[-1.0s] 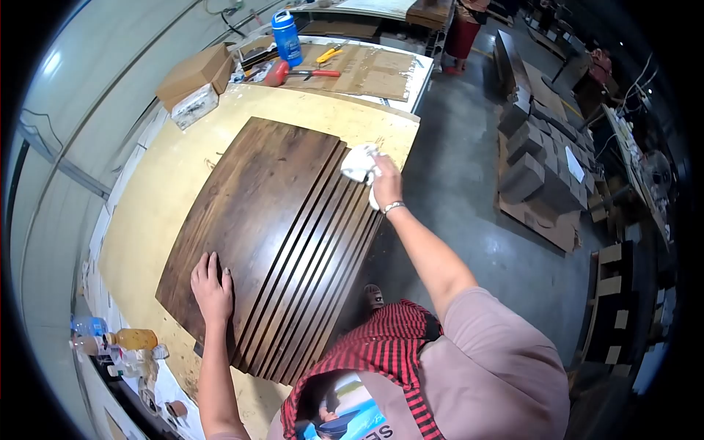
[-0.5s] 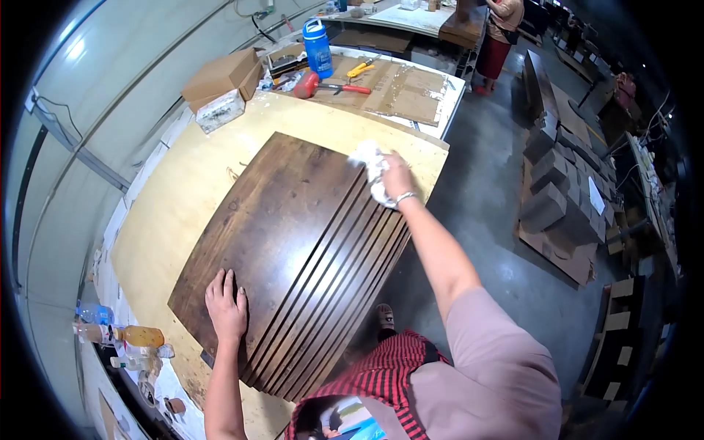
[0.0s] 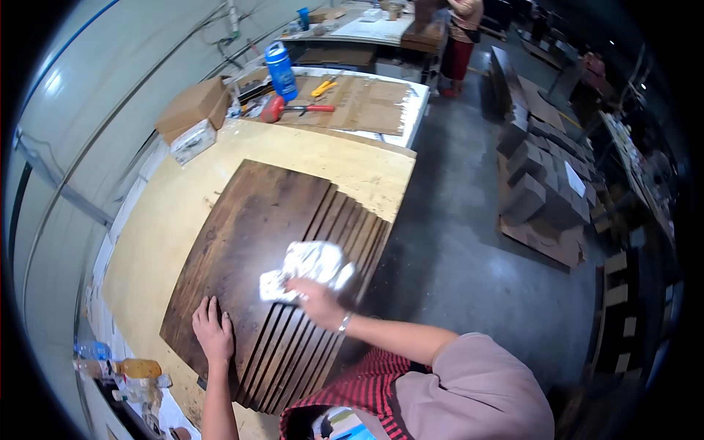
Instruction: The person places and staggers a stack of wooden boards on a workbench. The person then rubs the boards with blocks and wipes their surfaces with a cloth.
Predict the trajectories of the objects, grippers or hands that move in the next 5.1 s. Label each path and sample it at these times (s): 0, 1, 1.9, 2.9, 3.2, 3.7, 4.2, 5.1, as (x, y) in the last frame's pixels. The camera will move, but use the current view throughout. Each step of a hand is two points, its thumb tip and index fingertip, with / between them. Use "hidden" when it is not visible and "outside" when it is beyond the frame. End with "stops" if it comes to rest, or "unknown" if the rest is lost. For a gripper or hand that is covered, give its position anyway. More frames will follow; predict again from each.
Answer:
white wiping cloth: (309, 267) (290, 260) (278, 376) (292, 394) (293, 405) (305, 390) (293, 422) (294, 439)
left hand: (226, 318)/(213, 300) (279, 280)/(276, 256) (286, 363)/(283, 358) (287, 386)/(282, 384) (290, 397)/(284, 397) (312, 373)/(301, 368) (295, 405)/(287, 397) (281, 434)/(272, 426)
right hand: (300, 291)/(287, 284) (357, 189)/(354, 187) (322, 187)/(330, 190) (323, 185)/(327, 184) stops

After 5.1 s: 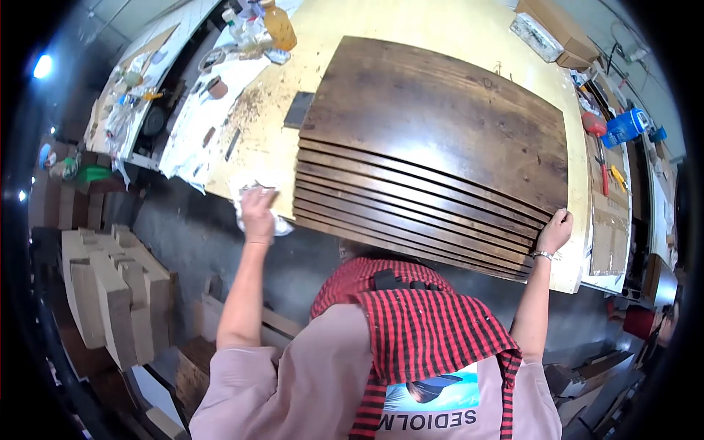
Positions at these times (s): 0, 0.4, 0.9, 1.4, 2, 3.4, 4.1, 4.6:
white wiping cloth: (260, 211) (264, 81) (302, 78) stops
stack of dark wooden boards: (433, 152) (433, 152) (428, 144) (425, 153) (430, 174) (423, 194) stops
left hand: (268, 201)/(276, 190) (255, 88)/(255, 73) (335, 49)/(334, 47) (402, 55)/(383, 70) (400, 82)/(381, 95) (387, 77)/(372, 86) (386, 76)/(374, 84) (316, 117)/(310, 97)
right hand: (563, 208)/(560, 211) (566, 211)/(563, 214) (555, 120)/(560, 123) (491, 88)/(507, 110) (495, 122)/(512, 144) (492, 123)/(493, 123) (489, 119)/(490, 120) (560, 200)/(567, 206)

